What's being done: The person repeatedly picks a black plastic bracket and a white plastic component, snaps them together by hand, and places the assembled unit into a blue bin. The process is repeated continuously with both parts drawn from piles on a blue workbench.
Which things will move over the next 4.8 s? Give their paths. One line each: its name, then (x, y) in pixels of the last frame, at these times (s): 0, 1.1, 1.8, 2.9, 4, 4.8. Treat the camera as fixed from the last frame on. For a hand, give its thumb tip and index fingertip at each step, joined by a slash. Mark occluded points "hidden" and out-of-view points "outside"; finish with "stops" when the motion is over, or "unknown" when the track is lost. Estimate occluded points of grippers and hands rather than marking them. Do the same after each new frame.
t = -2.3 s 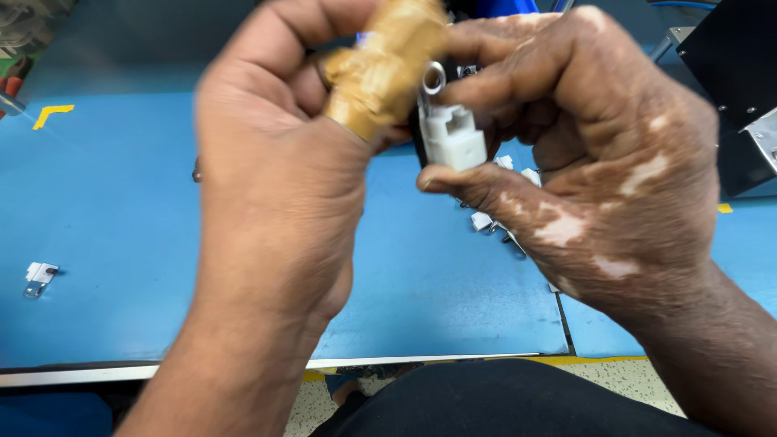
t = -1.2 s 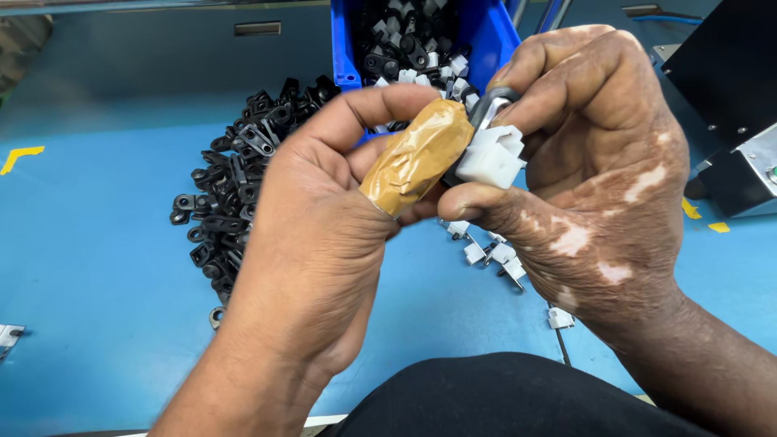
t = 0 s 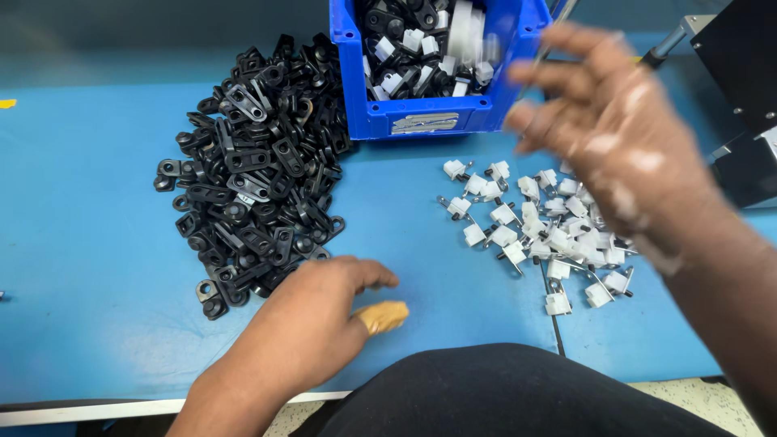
left hand: (383, 312)/(387, 286) (177, 177)/(179, 138) (305, 165)/(305, 142) (299, 157)/(235, 101) (386, 333)/(410, 279) (316, 268)/(322, 223)
right hand: (517, 125)/(534, 75) (525, 166)/(531, 147) (711, 148)/(696, 149) (655, 196)/(647, 188) (509, 139)/(522, 109) (459, 181)/(493, 136)

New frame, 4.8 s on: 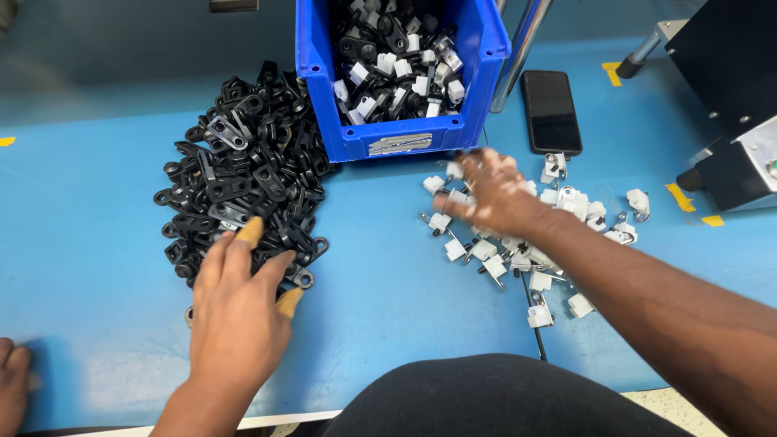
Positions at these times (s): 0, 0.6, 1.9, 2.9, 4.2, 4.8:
white plastic component: hidden (450, 224) (444, 188) (402, 144) (442, 145) (483, 148)
black plastic bracket: hidden hidden (353, 239) (382, 172) (384, 164) (413, 149)
left hand: (286, 296)/(291, 251) (286, 295)/(292, 250) (327, 236)/(341, 211) (374, 199)/(361, 137) (358, 164)/(358, 132) (390, 150)/(378, 100)
right hand: (433, 202)/(466, 155) (438, 263)/(444, 225) (444, 199)/(440, 179) (394, 164)/(403, 130) (398, 180)/(457, 126) (430, 166)/(453, 146)

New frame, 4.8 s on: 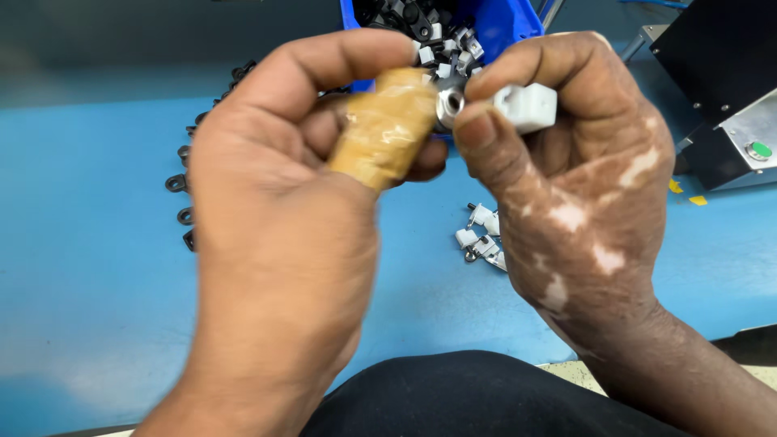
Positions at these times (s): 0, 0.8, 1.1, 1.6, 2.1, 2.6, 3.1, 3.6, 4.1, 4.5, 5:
white plastic component: (524, 107) (596, 125) (587, 117) (451, 23) hidden hidden hidden hidden hidden hidden hidden
black plastic bracket: (444, 109) (600, 54) (579, 66) hidden hidden hidden hidden hidden hidden hidden hidden
white plastic component: hidden hidden hidden hidden hidden (472, 180) (530, 184) (466, 234) (436, 185) (439, 178) (439, 93)
black plastic bracket: hidden hidden hidden hidden hidden hidden (246, 295) (347, 286) (415, 219) (403, 195) (418, 130)
left hand: (419, 108)/(405, 52) (539, 101)/(545, 38) (519, 121)/(512, 54) (333, 276)/(316, 259) (269, 337)/(258, 284) (426, 263)/(450, 283) (420, 277)/(441, 270) (330, 293)/(335, 265) (371, 211)/(400, 217) (377, 182)/(401, 186) (395, 141)/(382, 69)
right hand: (466, 126)/(486, 108) (527, 179)/(616, 82) (521, 182)/(613, 79) (462, 105)/(518, 11) (445, 235)/(452, 203) (470, 189)/(459, 173) (528, 187)/(520, 172) (463, 247)/(457, 227) (443, 209)/(437, 174) (438, 185)/(431, 155) (431, 132)/(442, 76)

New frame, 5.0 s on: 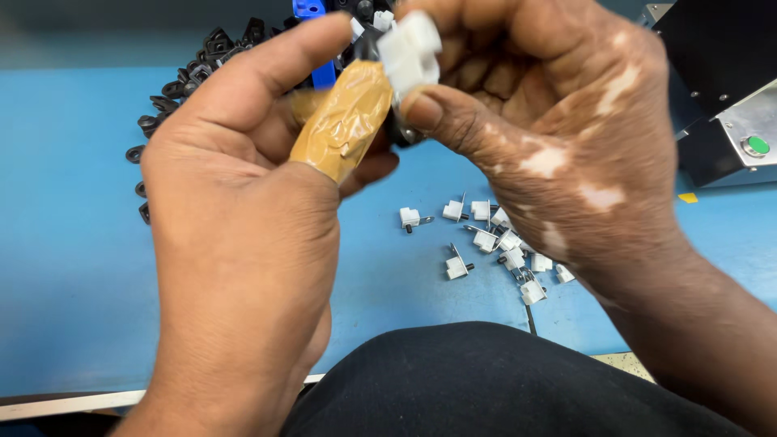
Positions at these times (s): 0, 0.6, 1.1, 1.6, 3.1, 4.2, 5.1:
white plastic component: (409, 55) (449, 65) (489, 47) (423, 130) hidden hidden hidden
black plastic bracket: (388, 97) (409, 107) (404, 49) (421, 73) hidden hidden hidden
white plastic component: (410, 217) (410, 217) (410, 217) (410, 217) (388, 176) (393, 94) (491, 36)
black plastic bracket: hidden hidden hidden hidden (354, 207) (373, 145) (404, 31)
left hand: (362, 109)/(352, 29) (370, 119)/(355, 55) (374, 87)/(347, 13) (383, 133)/(371, 37) (334, 209)/(353, 185) (368, 134)/(365, 75) (375, 87)/(343, 5)
right hand: (399, 98)/(414, 36) (413, 91)/(461, 43) (425, 69)/(437, 56) (378, 183)/(450, 89) (393, 200)/(392, 174) (370, 135)/(402, 61) (417, 51)/(434, 40)

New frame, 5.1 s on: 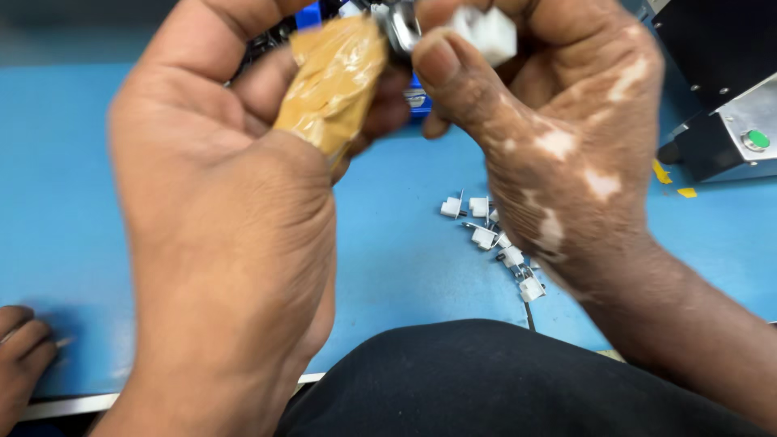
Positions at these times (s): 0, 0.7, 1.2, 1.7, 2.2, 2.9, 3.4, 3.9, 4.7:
white plastic component: (486, 34) (421, 103) hidden hidden hidden hidden hidden hidden hidden
black plastic bracket: (398, 30) (402, 75) hidden hidden hidden hidden hidden hidden hidden
white plastic component: (450, 208) (450, 208) (450, 208) (448, 202) (395, 163) (381, 138) (367, 129) hidden hidden
black plastic bracket: hidden hidden (276, 259) (304, 250) (356, 210) (376, 182) (382, 162) (378, 130) (369, 103)
left hand: (370, 87)/(338, 5) (379, 130)/(360, 37) (286, 276)/(270, 240) (314, 258)/(300, 237) (350, 175)/(372, 167) (336, 166)/(372, 153) (345, 153)/(365, 122) (359, 129)/(349, 50) (346, 138)/(336, 81)
right hand: (411, 50)/(429, 38) (406, 176)/(463, 91) (450, 72)/(459, 45) (449, 220)/(452, 199) (375, 184)/(393, 143) (379, 158)/(390, 106) (392, 140)/(388, 97) (367, 90)/(372, 46) (391, 112)/(416, 45)

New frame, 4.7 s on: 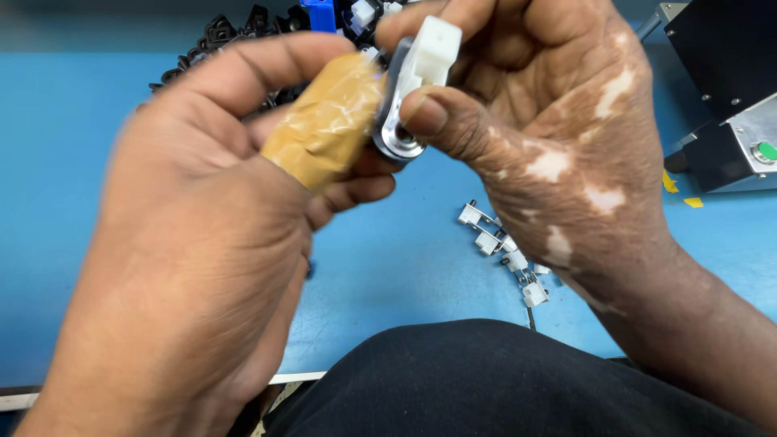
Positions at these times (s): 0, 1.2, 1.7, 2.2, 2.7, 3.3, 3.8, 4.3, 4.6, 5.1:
white plastic component: (470, 215) (470, 215) (470, 215) (443, 190) (401, 133) (404, 99) (409, 95) (414, 63) hidden (426, 76)
black plastic bracket: hidden hidden (296, 270) (327, 233) (376, 175) (396, 136) (383, 127) (416, 124) (416, 119) (386, 150)
left hand: (364, 141)/(356, 82) (361, 137)/(353, 61) (308, 286)/(295, 250) (332, 232)/(343, 208) (342, 170)/(370, 151) (385, 139)/(364, 85) (334, 114)/(369, 102) (398, 103)/(368, 39) (412, 94)/(388, 15) (365, 110)/(368, 33)
right hand: (417, 117)/(443, 49) (394, 189)/(455, 122) (463, 74)/(485, 40) (444, 199)/(432, 188) (406, 148)/(403, 112) (409, 109)/(405, 80) (426, 101)/(420, 80) (420, 90)/(417, 60) (415, 64)/(419, 36) (408, 138)/(442, 64)

